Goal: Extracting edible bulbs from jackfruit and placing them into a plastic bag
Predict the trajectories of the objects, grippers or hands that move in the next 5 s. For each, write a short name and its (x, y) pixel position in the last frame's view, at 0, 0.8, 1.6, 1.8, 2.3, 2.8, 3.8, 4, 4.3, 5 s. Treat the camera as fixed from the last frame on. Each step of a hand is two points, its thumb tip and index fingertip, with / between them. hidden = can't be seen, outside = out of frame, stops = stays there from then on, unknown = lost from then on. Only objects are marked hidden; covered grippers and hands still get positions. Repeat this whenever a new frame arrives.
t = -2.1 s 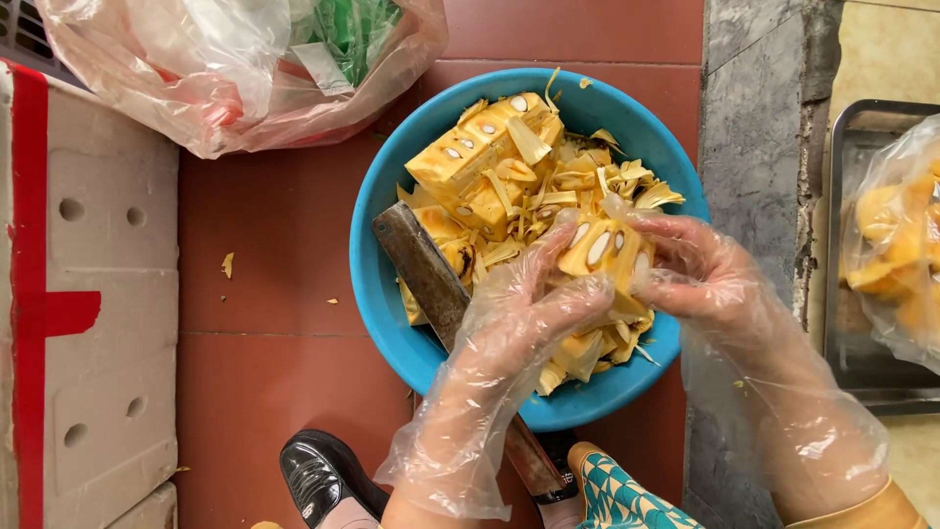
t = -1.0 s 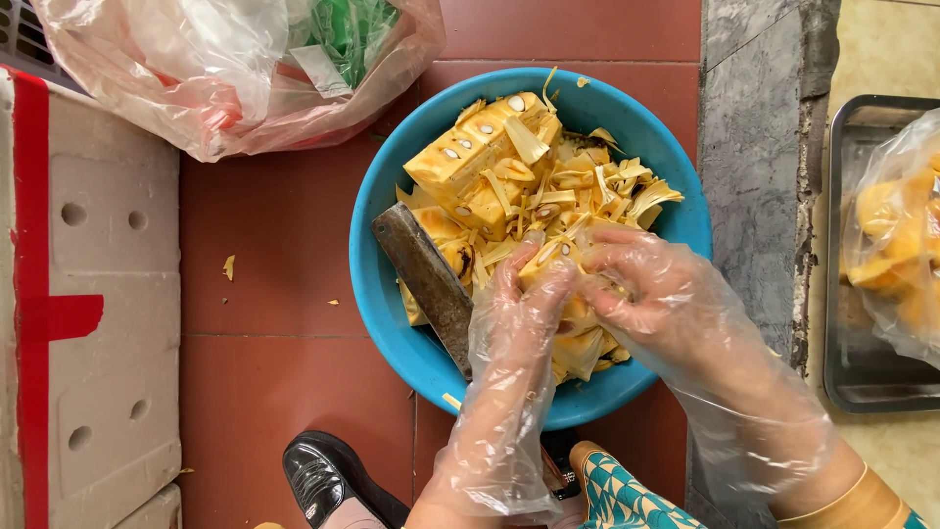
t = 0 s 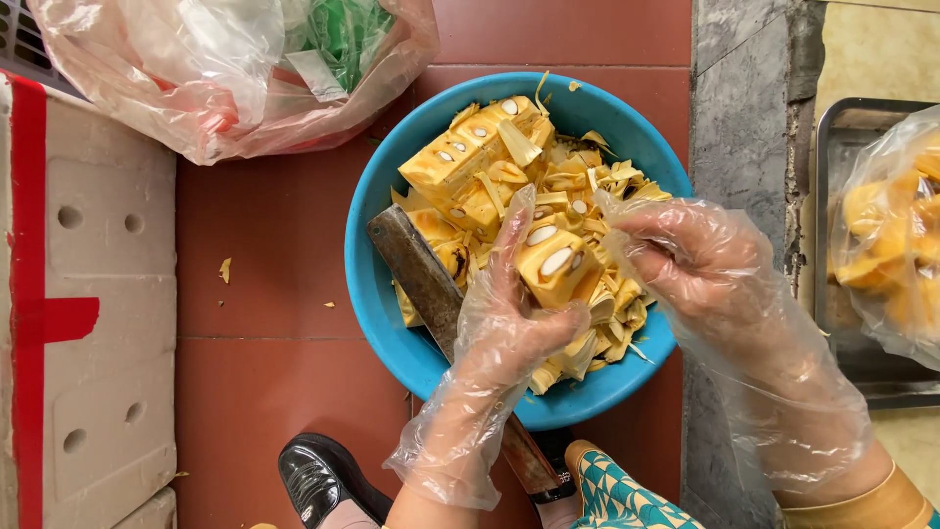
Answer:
small yellow jackfruit piece: (555, 264) (580, 292) (576, 283) (575, 281) (576, 274) (595, 297) (581, 273) (549, 260) (522, 268) (568, 272)
left hand: (573, 322)/(533, 205) (581, 324)/(568, 213) (577, 309)/(558, 201) (568, 315)/(558, 201) (592, 303)/(536, 189) (578, 328)/(619, 239) (589, 301)/(534, 198) (562, 312)/(518, 201) (506, 304)/(536, 219) (528, 282)/(555, 239)
right hand: (633, 260)/(624, 230) (619, 303)/(604, 280) (623, 296)/(592, 269) (606, 282)/(600, 271) (659, 263)/(639, 239) (604, 279)/(629, 265) (641, 249)/(635, 236) (651, 269)/(631, 239) (654, 277)/(637, 213) (604, 272)/(604, 250)

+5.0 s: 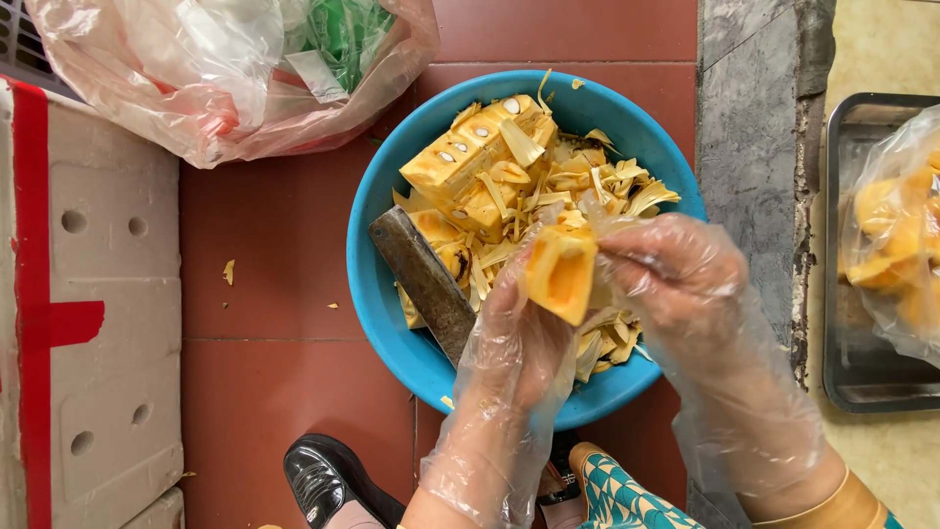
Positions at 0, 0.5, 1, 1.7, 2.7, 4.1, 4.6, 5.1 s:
small yellow jackfruit piece: (562, 272) (554, 289) (549, 287) (530, 275) (543, 297) (556, 287) (555, 288) (563, 291)
left hand: (521, 282)/(550, 238) (537, 319)/(544, 212) (536, 289)/(527, 229) (494, 271)/(500, 210) (498, 261)/(541, 236) (508, 279)/(534, 235) (515, 247)/(546, 235) (536, 261)/(560, 247)
right hand: (599, 271)/(599, 250) (614, 282)/(626, 257) (591, 290)/(585, 264) (608, 271)/(606, 228) (631, 244)/(629, 175) (598, 328)/(587, 300) (596, 324)/(586, 295) (583, 296)/(607, 321)

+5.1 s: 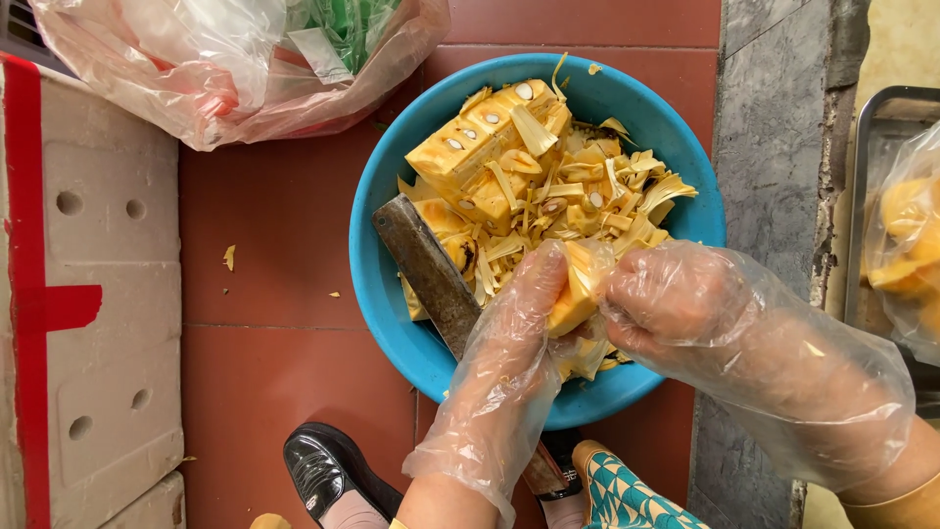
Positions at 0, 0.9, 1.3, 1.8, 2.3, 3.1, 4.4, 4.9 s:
small yellow jackfruit piece: (577, 287) (576, 323) (544, 286) (552, 270) (585, 269) (568, 289) (588, 320) (605, 305)
left hand: (551, 255)/(574, 240) (568, 294)/(588, 278) (495, 254)/(546, 233) (490, 272)/(539, 206) (602, 327)/(555, 219) (559, 322)/(553, 248) (577, 341)/(577, 281) (626, 349)/(622, 275)
right hand: (598, 292)/(622, 319) (644, 260)/(636, 261) (687, 251)/(671, 197) (637, 304)/(619, 237) (608, 325)/(623, 257) (628, 342)/(634, 304) (703, 226)/(705, 229) (639, 313)/(642, 293)

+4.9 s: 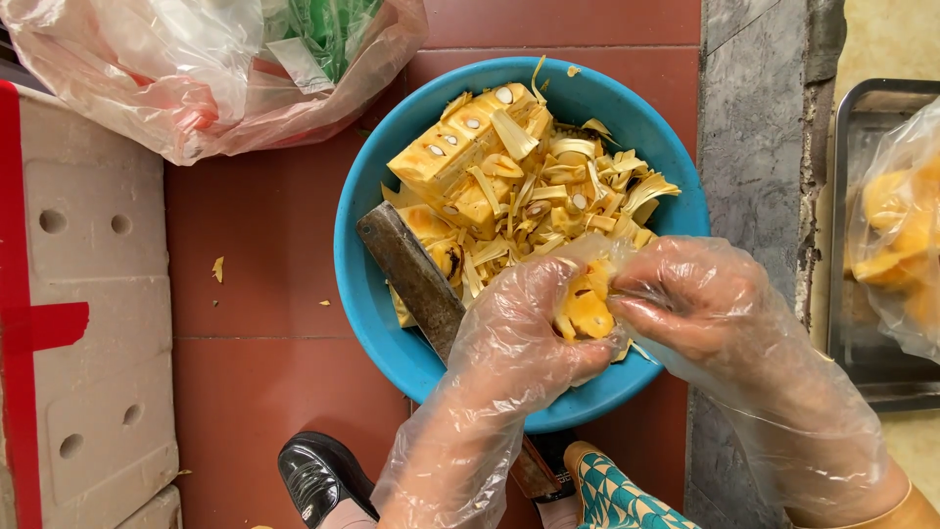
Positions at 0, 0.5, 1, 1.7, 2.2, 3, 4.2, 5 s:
small yellow jackfruit piece: (587, 304) (589, 307) (579, 298) (577, 302) (586, 309) (591, 309) (594, 306) (558, 291)
left hand: (609, 348)/(603, 274) (611, 354)/(597, 288) (599, 335)/(574, 271) (606, 346)/(590, 269) (607, 349)/(595, 289) (606, 355)/(595, 294) (619, 347)/(600, 289) (555, 328)/(530, 257)
right hand: (622, 311)/(624, 292) (631, 316)/(628, 297) (660, 296)/(651, 286) (612, 304)/(609, 275) (623, 309)/(626, 280) (628, 302)/(626, 278) (641, 285)/(629, 276) (674, 267)/(672, 259)

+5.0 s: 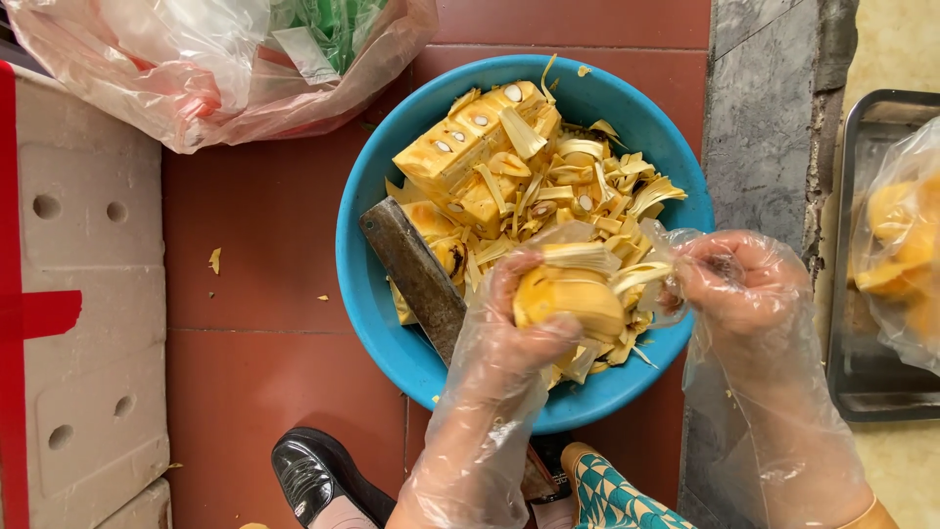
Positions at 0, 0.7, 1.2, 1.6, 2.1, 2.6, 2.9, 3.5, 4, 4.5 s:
small yellow jackfruit piece: (568, 295) (566, 318) (568, 321) (568, 325) (595, 337) (599, 335) (597, 344) (593, 330) (603, 334) (607, 329)
left hand: (565, 332)/(541, 260) (536, 312)/(567, 241) (538, 308)/(586, 260) (536, 314)/(581, 263) (601, 389)/(605, 249) (608, 387)/(608, 254) (605, 378)/(618, 249) (604, 373)/(600, 251) (606, 375)/(612, 235) (606, 356)/(609, 229)
right hand: (685, 275)/(683, 267) (631, 313)/(615, 275) (641, 314)/(618, 287) (637, 331)/(621, 294) (639, 327)/(631, 296) (652, 324)/(636, 289) (641, 345)/(605, 312) (647, 329)/(624, 293) (644, 320)/(631, 295) (642, 321)/(635, 296)

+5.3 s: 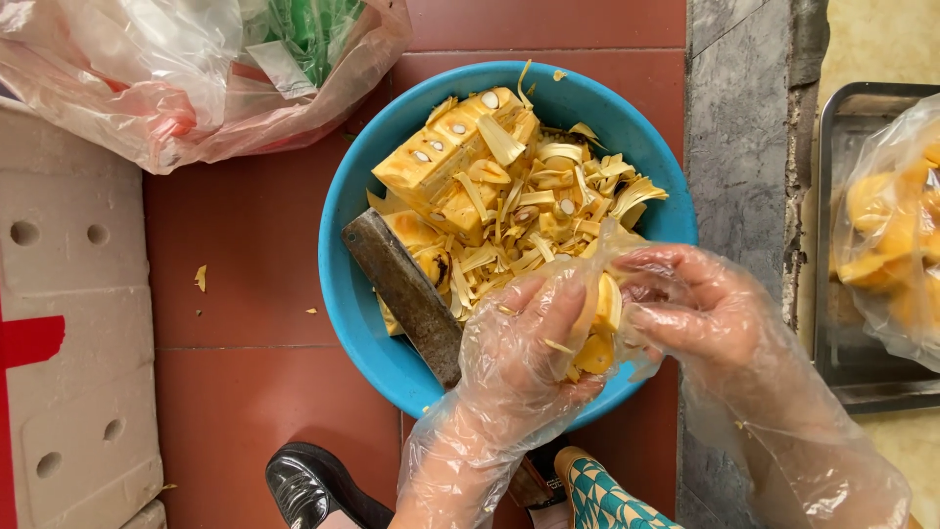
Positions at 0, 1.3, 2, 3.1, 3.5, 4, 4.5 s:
small yellow jackfruit piece: (598, 323) (594, 323) (599, 324) (545, 333) (549, 337) (556, 341) (543, 332)
left hand: (588, 371)/(592, 281) (585, 354)/(601, 291) (588, 348)/(603, 292) (509, 295)/(571, 282) (524, 293)/(574, 293) (531, 303)/(581, 308) (513, 294)/(582, 295)
right hand: (649, 325)/(619, 270) (633, 322)/(611, 274) (637, 328)/(607, 281) (633, 323)/(611, 304) (625, 340)/(610, 334) (631, 324)/(633, 328) (645, 273)/(628, 268)

